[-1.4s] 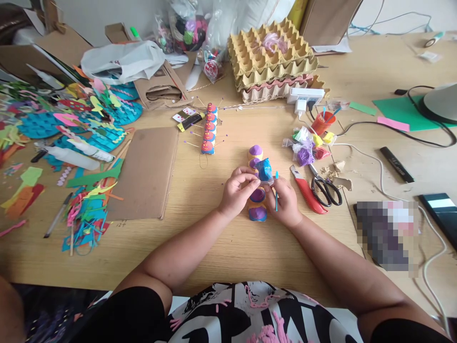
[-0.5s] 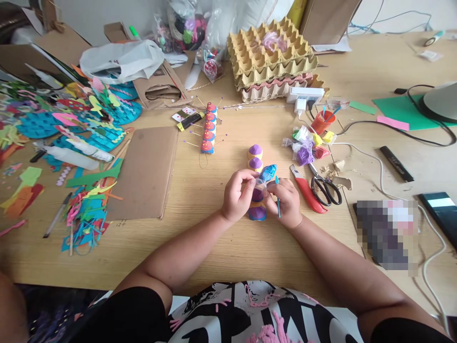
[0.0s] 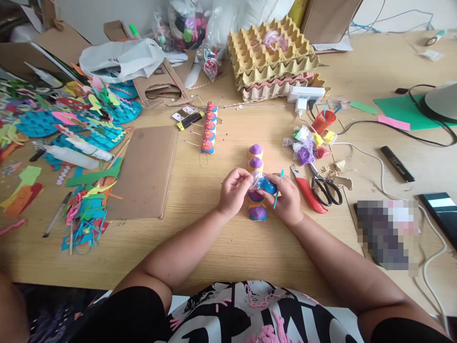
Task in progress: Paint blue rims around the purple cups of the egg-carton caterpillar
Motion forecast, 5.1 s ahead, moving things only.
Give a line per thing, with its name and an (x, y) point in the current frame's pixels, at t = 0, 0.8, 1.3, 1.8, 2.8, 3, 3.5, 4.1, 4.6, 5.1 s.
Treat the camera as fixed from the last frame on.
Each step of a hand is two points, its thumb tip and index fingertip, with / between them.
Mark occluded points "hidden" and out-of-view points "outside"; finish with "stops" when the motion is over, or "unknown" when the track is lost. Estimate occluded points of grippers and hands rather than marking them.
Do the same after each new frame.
small plastic bag of blue clay: (266, 185) (271, 182) (271, 184) (275, 186) (272, 184) (270, 184) (270, 189) (266, 190) (269, 187) (285, 175)
thin light-blue sculpting tool: (278, 189) (282, 188) (284, 189) (287, 189) (284, 186) (286, 187) (284, 187) (281, 191) (279, 194) (299, 186)
left hand: (254, 175)/(250, 181) (261, 184)/(257, 183) (256, 183)/(259, 186) (264, 187)/(267, 178) (263, 184)/(264, 179) (266, 187)/(267, 178) (269, 192)/(270, 183) (265, 188)/(265, 186) (261, 182)/(261, 181) (251, 174)/(254, 175)
right hand: (256, 192)/(260, 175) (260, 188)/(263, 179) (264, 186)/(264, 183) (273, 186)/(272, 185) (270, 184)/(271, 182) (274, 182)/(272, 184) (274, 180)/(273, 192) (271, 184)/(270, 194) (263, 189)/(266, 188) (292, 171)/(286, 178)

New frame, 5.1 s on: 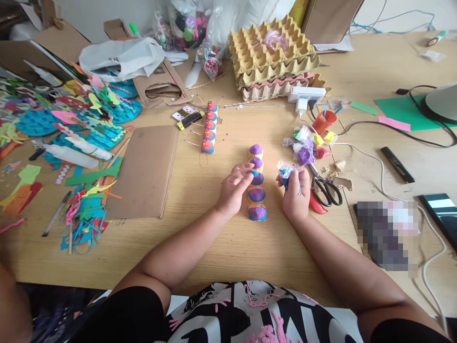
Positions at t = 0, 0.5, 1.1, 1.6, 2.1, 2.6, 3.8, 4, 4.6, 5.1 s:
small plastic bag of blue clay: (285, 175) (275, 182) (269, 179) (268, 180) (268, 181) (270, 184) (276, 181) (274, 181) (270, 184) (269, 185)
thin light-blue sculpting tool: (299, 187) (287, 186) (285, 187) (280, 188) (280, 187) (279, 188) (285, 186) stops
small strip of blue clay: (253, 173) (255, 172) (258, 176) (256, 176) (258, 177) (262, 179) (251, 166) stops
left hand: (251, 174)/(254, 175) (268, 191)/(258, 167) (262, 187)/(261, 172) (260, 187)/(258, 170) (262, 190)/(259, 172) (263, 187)/(265, 175) (264, 184)/(254, 164) (264, 183)/(255, 162) (262, 182)/(253, 163) (262, 183)/(253, 166)
right hand: (292, 172)/(286, 178) (272, 181)/(273, 174) (268, 186)/(269, 175) (265, 188)/(265, 174) (261, 191)/(264, 173) (260, 190)/(261, 175) (269, 182)/(268, 183) stops

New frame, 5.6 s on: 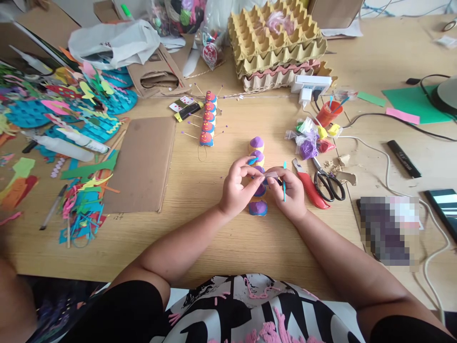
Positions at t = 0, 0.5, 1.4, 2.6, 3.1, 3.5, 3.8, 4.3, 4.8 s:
small plastic bag of blue clay: (271, 178) (271, 178) (277, 181) hidden hidden (279, 182) (280, 182) (282, 182) hidden
small strip of blue clay: (252, 161) (251, 162) (268, 179) (270, 179) (267, 180) stops
left hand: (263, 177)/(254, 160) (264, 176)/(252, 160) (236, 175)/(270, 178) (257, 181)/(273, 175) (269, 181)/(270, 178) (263, 175)/(262, 176) (244, 165)/(265, 173) (253, 172)/(267, 168) (265, 179)/(265, 175)
right hand: (268, 178)/(265, 179) (277, 172)/(272, 173) (262, 182)/(266, 167) (270, 181)/(266, 185) (276, 178)/(263, 183) (261, 184)/(264, 169) (266, 179)/(265, 175) (268, 177)/(267, 179) (265, 183)/(267, 179)

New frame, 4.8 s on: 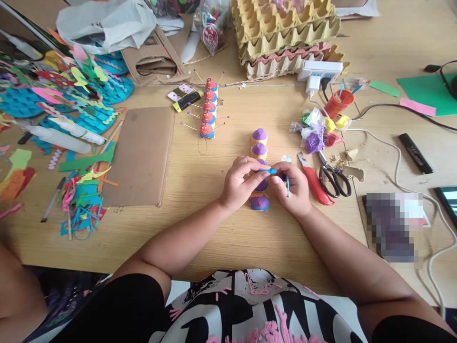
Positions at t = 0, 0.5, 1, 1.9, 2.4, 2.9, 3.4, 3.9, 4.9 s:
left hand: (268, 173)/(269, 169) (273, 179)/(272, 166) (271, 174)/(267, 177) (272, 177)/(267, 175) (270, 175)/(262, 184) (257, 168)/(262, 181) (276, 184)/(274, 178) (272, 177)/(269, 177) (270, 172)/(266, 173)
right hand: (269, 177)/(270, 174) (279, 171)/(277, 183) (277, 177)/(272, 179) (272, 176)/(271, 179) (266, 182)/(268, 176) (270, 176)/(273, 182) (274, 173)/(280, 188) (274, 180)/(272, 185) (268, 173)/(271, 177)

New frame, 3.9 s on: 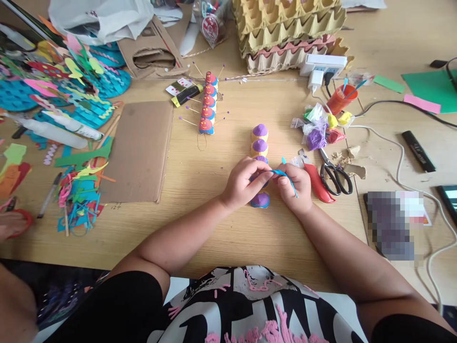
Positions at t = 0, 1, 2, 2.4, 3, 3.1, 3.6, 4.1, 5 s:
small strip of blue clay: (278, 172) (274, 169) (271, 167) (270, 169) (273, 172) (269, 169) (270, 167) (267, 163) (267, 164)
left hand: (273, 174)/(270, 174) (271, 169)/(266, 170) (271, 168)/(267, 168) (272, 172)/(267, 171) (269, 171)/(264, 178) (268, 172)/(267, 174) (269, 169)/(267, 164) (267, 166)/(264, 163) (266, 165)/(264, 163)
right hand: (275, 177)/(273, 182) (269, 170)/(272, 174) (270, 173)/(270, 169) (271, 173)/(271, 174) (266, 175)/(267, 172) (269, 172)/(269, 172) (270, 173)/(271, 164) (271, 171)/(272, 166) (275, 167)/(275, 169)

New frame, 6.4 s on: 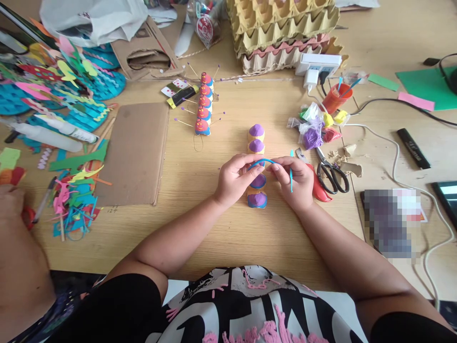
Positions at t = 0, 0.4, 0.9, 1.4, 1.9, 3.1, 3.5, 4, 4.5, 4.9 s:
thin light-blue sculpting tool: (291, 172) (293, 173) (291, 174) (285, 175) (288, 173) (291, 170) (292, 169) (294, 167) (293, 166) (290, 160)
small strip of blue clay: (262, 161) (262, 163) (270, 166) (269, 170) (265, 165) (265, 163) (266, 163) (262, 158) (261, 155) (259, 153)
left hand: (264, 167)/(264, 157) (262, 166)/(265, 158) (261, 166)/(265, 166) (264, 169)/(264, 172) (264, 170)/(265, 161) (266, 166)/(263, 158) (265, 165)/(262, 163) (262, 164)/(260, 149) (257, 157)/(256, 151) (252, 150)/(249, 146)
right hand: (272, 165)/(270, 164) (278, 162)/(273, 172) (271, 169)/(273, 173) (260, 174)/(263, 172) (264, 171)/(268, 169) (271, 166)/(272, 164) (272, 166)/(274, 156) (273, 162)/(278, 161) (272, 162)/(274, 160) (267, 154)/(270, 154)

